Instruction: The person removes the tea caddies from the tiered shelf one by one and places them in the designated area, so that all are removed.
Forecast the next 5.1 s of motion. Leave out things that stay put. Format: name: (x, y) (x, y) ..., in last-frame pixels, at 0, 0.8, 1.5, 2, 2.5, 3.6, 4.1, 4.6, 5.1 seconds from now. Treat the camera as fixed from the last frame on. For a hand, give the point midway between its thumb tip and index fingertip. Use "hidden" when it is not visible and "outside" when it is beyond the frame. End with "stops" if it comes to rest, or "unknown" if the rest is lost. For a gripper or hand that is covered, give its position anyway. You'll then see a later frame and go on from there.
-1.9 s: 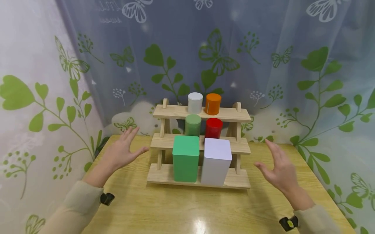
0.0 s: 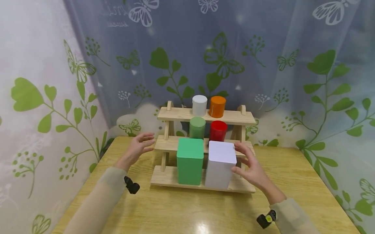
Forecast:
white square tea tin: (221, 164) (221, 164) (223, 166) (227, 170) (228, 175) (206, 192) (187, 196) (171, 196) (162, 196)
right hand: (231, 153) (225, 156) (228, 158) (233, 162) (235, 167) (212, 185) (194, 190) (180, 191) (170, 191)

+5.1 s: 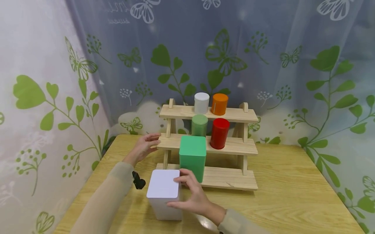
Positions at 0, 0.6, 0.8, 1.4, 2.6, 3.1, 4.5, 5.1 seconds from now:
right hand: (173, 189) (173, 190) (173, 190) (179, 185) (209, 166) (211, 155) (200, 150) (201, 154)

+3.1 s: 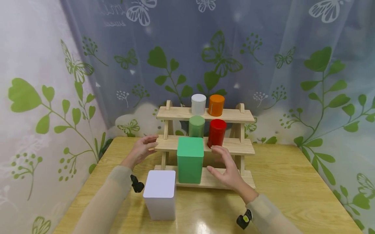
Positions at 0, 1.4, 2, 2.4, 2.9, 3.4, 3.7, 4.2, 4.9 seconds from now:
green square tea tin: (190, 159) (190, 159) (191, 162) (193, 166) (196, 170) (197, 177) (196, 183) (196, 190) (193, 196)
right hand: (209, 156) (198, 151) (198, 155) (201, 159) (204, 164) (205, 171) (204, 177) (203, 186) (200, 192)

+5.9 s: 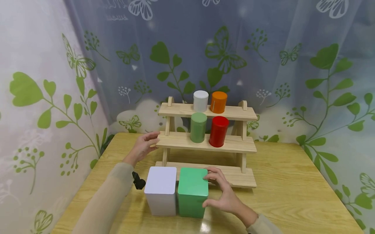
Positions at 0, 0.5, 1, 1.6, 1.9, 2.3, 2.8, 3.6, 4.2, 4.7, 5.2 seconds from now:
red round tea tin: (219, 131) (219, 131) (219, 131) (219, 131) (219, 131) (219, 131) (219, 132) (219, 132) (221, 136) (223, 142) (225, 153)
right hand: (202, 186) (214, 173) (224, 159) (228, 140) (227, 134) (226, 129) (223, 125) (220, 123) (224, 127) (227, 134) (228, 144)

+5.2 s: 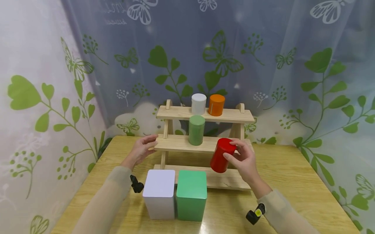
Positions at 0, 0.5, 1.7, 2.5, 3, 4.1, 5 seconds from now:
red round tea tin: (223, 155) (223, 165) (220, 195) (215, 200) stops
right hand: (226, 146) (226, 157) (221, 188) (217, 194) (218, 194) (227, 178) (226, 165)

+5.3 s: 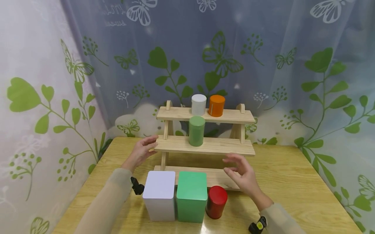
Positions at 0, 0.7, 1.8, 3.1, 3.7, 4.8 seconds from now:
right hand: (225, 161) (221, 149) (211, 131) (199, 123) (197, 123) (201, 128)

